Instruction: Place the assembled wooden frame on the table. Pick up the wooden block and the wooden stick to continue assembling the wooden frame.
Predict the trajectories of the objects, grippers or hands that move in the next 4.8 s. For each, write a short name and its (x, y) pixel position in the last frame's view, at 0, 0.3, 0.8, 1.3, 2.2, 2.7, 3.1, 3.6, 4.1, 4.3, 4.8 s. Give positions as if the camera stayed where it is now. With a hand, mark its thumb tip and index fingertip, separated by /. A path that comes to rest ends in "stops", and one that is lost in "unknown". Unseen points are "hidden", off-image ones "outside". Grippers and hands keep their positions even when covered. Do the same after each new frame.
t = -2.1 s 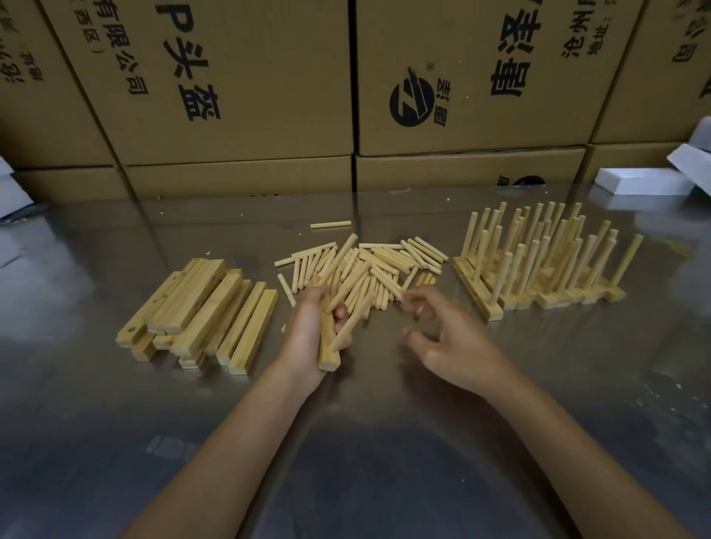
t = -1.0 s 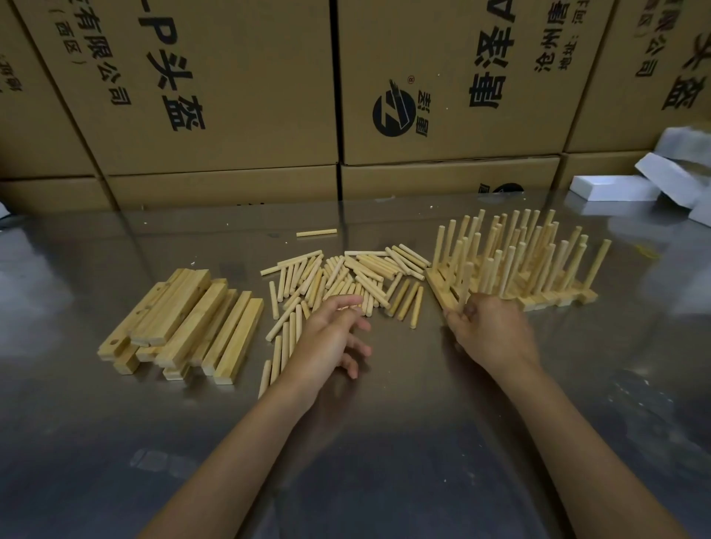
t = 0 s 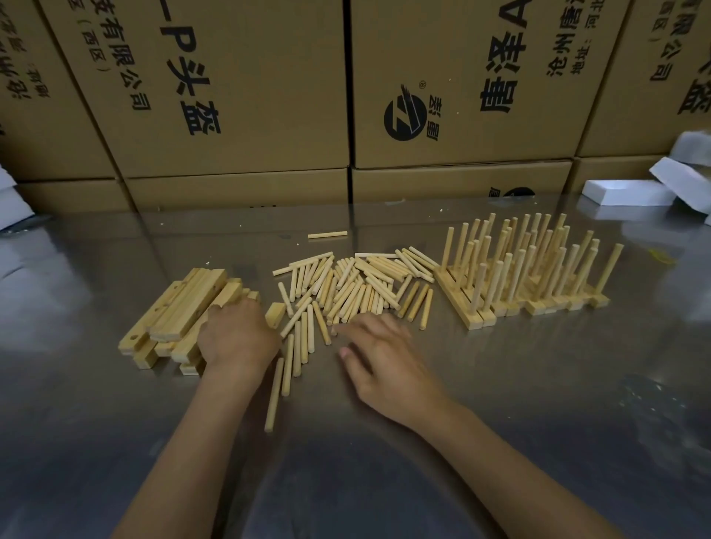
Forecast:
wooden block with three holes: (268, 325) (268, 297) (296, 318) (338, 353) (344, 356) (295, 327) (309, 334) (330, 339) (318, 330) (317, 330) (313, 324)
wooden stick: hidden (326, 329) (352, 343) (395, 320) (402, 327) (340, 274) (359, 284) (383, 294) (355, 267) (349, 269) (341, 261)
wooden stick: hidden (331, 326) (371, 345) (376, 355) (376, 355) (351, 343) (356, 325) (365, 331) (346, 300) (343, 299) (336, 291)
left hand: (268, 331)/(253, 327) (264, 273)/(257, 258) (302, 277)/(328, 303) (361, 312)/(376, 308) (371, 316)/(380, 304) (301, 281)/(314, 285) (322, 289)/(335, 303) (340, 292)/(347, 287) (328, 296)/(347, 301) (324, 299)/(341, 303) (318, 295)/(337, 297)
right hand: (344, 346)/(334, 322) (332, 347)/(335, 347) (368, 349)/(377, 346) (386, 315)/(378, 305) (388, 321)/(381, 326) (359, 347)/(364, 325) (367, 334)/(348, 322) (366, 332)/(347, 323) (419, 315)/(416, 306) (426, 322)/(441, 338) (435, 301)/(439, 303)

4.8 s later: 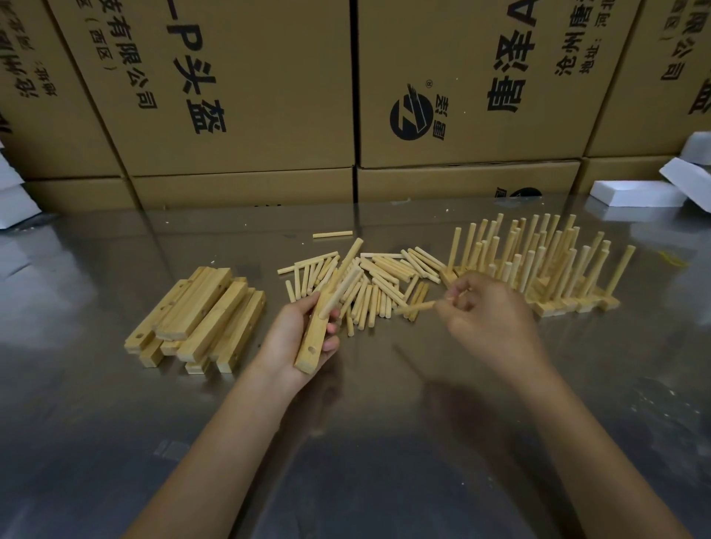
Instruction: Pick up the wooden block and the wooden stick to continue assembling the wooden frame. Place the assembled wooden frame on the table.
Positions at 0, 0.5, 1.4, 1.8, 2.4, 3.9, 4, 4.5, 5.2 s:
wooden block with three holes: (319, 325) (329, 334) (321, 327) (329, 335) (327, 331) (458, 300) (458, 300) (470, 294) (475, 296)
wooden stick: (347, 261) (363, 275) (341, 255) (360, 268) (358, 265) (449, 252) (449, 252) (462, 247) (463, 245)
wooden stick: (342, 291) (362, 308) (341, 287) (360, 302) (360, 303) (463, 274) (466, 274) (479, 268) (480, 264)
wooden stick: (422, 307) (357, 337) (357, 336) (347, 348) (355, 345) (481, 292) (484, 293) (497, 286) (496, 286)
wooden block with three holes: (241, 330) (241, 330) (241, 330) (241, 330) (241, 330) (241, 330) (241, 330) (241, 330) (255, 292)
left hand: (324, 295)/(343, 298) (333, 297)/(351, 302) (318, 293)/(340, 296) (325, 295)/(344, 299) (321, 290)/(341, 291) (341, 301)/(356, 292) (333, 302)/(350, 292) (283, 285)/(295, 274) (260, 293)/(255, 264)
right hand: (442, 302)/(447, 305) (371, 323)/(379, 321) (356, 338)/(350, 332) (355, 348)/(344, 343) (350, 353)/(349, 337) (466, 318)/(487, 336) (468, 317)/(488, 336) (482, 311)/(501, 329) (402, 328)/(402, 325)

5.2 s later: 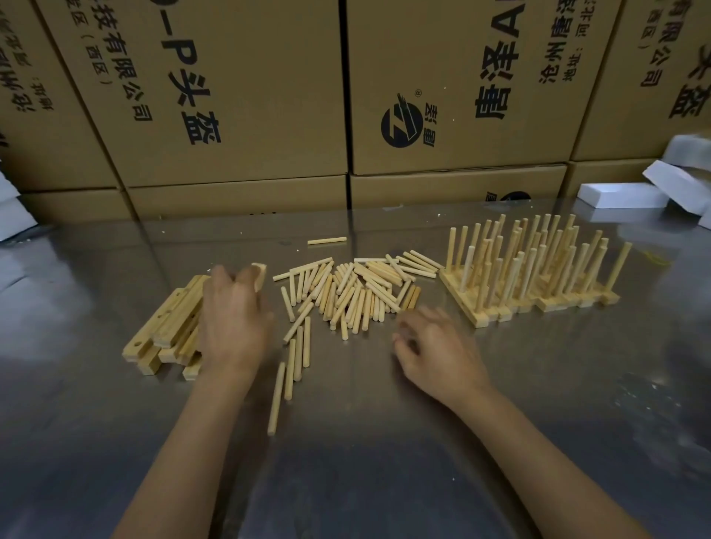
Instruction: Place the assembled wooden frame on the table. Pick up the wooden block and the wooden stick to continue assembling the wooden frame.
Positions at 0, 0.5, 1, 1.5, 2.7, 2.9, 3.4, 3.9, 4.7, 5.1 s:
wooden block with three holes: (251, 298) (336, 337) (337, 353) (347, 360) (369, 358) (370, 356) (340, 343) (346, 353) (389, 358) (350, 353)
wooden stick: (413, 300) (419, 318) (427, 289) (411, 303) (418, 320) (420, 321) (402, 294) (385, 326) (397, 323) (410, 346)
left hand: (256, 299)/(251, 271) (340, 312)/(350, 299) (354, 309)/(367, 309) (371, 315)/(388, 314) (370, 310)/(377, 295) (372, 308)/(379, 287) (349, 300)/(360, 284) (362, 309)/(375, 293) (379, 313)/(396, 294) (354, 307)/(368, 303)
right hand: (395, 330)/(396, 327) (411, 318)/(418, 308) (425, 304)/(430, 294) (386, 315)/(390, 308) (391, 318)/(394, 320) (391, 319)/(393, 318) (396, 310)/(400, 324) (391, 332)/(412, 354) (398, 321)/(391, 344) (394, 326)/(378, 341)

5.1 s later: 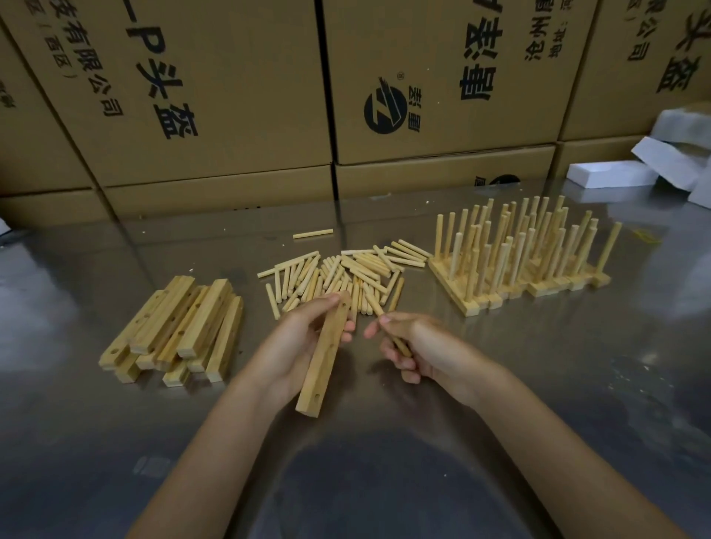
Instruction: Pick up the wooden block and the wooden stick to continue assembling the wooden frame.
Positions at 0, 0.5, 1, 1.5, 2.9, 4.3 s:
wooden block with three holes: (324, 356) (325, 360) (318, 358) (307, 359) (326, 378) (296, 343)
wooden stick: (398, 339) (381, 292) (369, 308) (365, 310) (371, 327) (333, 275)
left hand: (338, 302)/(354, 297) (352, 310)/(369, 300) (350, 303)/(366, 285) (336, 287)/(365, 316) (355, 307)/(374, 323) (297, 282)/(324, 299)
right hand: (381, 319)/(365, 336) (384, 303)/(394, 297) (369, 313)/(359, 306) (364, 314)/(365, 322) (369, 321)/(373, 349) (357, 307)/(346, 310)

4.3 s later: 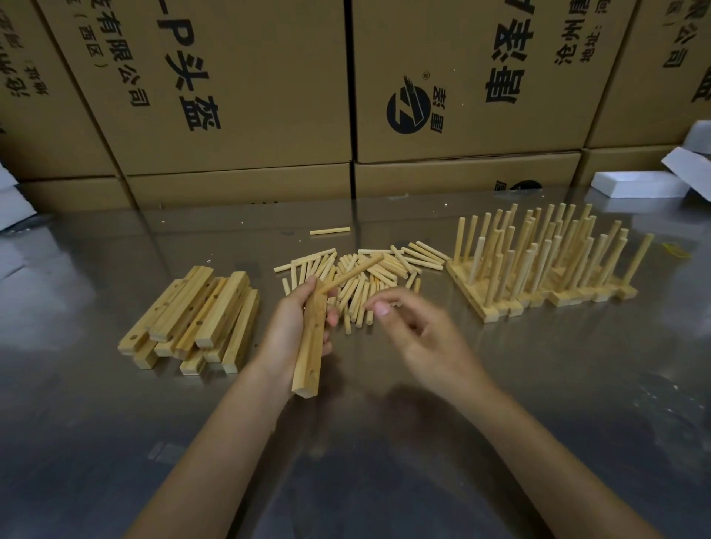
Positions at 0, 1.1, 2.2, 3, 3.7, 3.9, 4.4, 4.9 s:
wooden block with three holes: (312, 339) (335, 359) (290, 334) (298, 339) (305, 343) (305, 342) (316, 341) (316, 337)
wooden stick: (352, 273) (393, 303) (325, 274) (334, 281) (342, 281) (344, 277) (357, 274) (333, 259)
wooden stick: hidden (372, 352) (331, 307) (339, 315) (350, 317) (350, 318) (363, 321) (353, 300)
wooden stick: hidden hidden (372, 357) (357, 352) (349, 368) (350, 374) (359, 376) (377, 345)
left hand: (316, 278)/(343, 297) (345, 279)/(368, 296) (282, 273)/(308, 289) (294, 278)/(319, 295) (295, 273)/(321, 293) (295, 267)/(322, 280) (305, 267)/(330, 276) (284, 265)/(311, 274)
right hand: (377, 306)/(366, 309) (358, 350)/(348, 351) (389, 336)/(401, 331) (353, 353)/(358, 358) (332, 373)/(326, 372) (331, 374)/(327, 378) (339, 376)/(335, 384) (332, 367)/(341, 373)

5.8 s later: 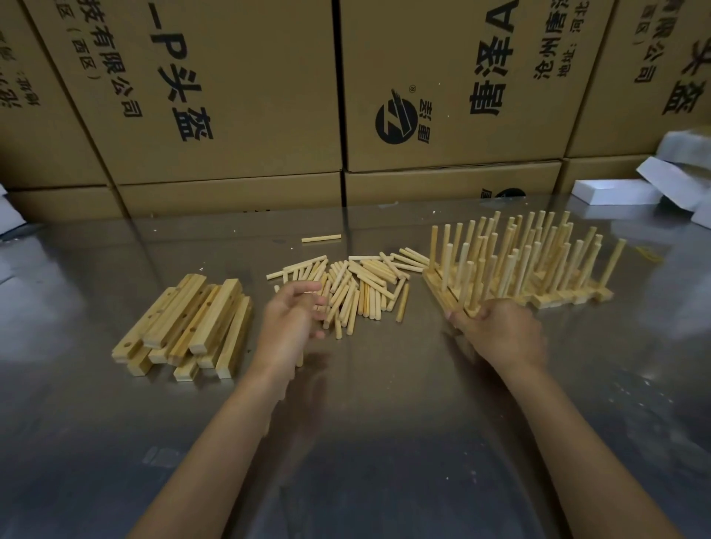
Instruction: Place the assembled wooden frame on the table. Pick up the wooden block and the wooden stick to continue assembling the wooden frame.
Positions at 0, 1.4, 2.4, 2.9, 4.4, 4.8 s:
wooden block with three holes: (216, 316) (272, 298) (327, 341) (332, 353) (291, 332) (309, 336)
wooden stick: hidden (313, 383) (376, 303) (389, 316) (327, 269) (351, 274)
wooden stick: hidden (304, 357) hidden hidden (350, 332) (343, 317)
wooden stick: hidden (300, 339) (341, 353) stops
left hand: (308, 297)/(322, 285) (265, 288)/(279, 271) (347, 296)/(361, 289) (358, 311)/(368, 289) (296, 288)/(308, 284) (318, 289)/(328, 287)
right hand: (450, 308)/(474, 335) (294, 395)/(295, 371) (395, 308)/(378, 305) (387, 316)/(378, 320) (381, 324)/(383, 322) (372, 307)/(365, 301)

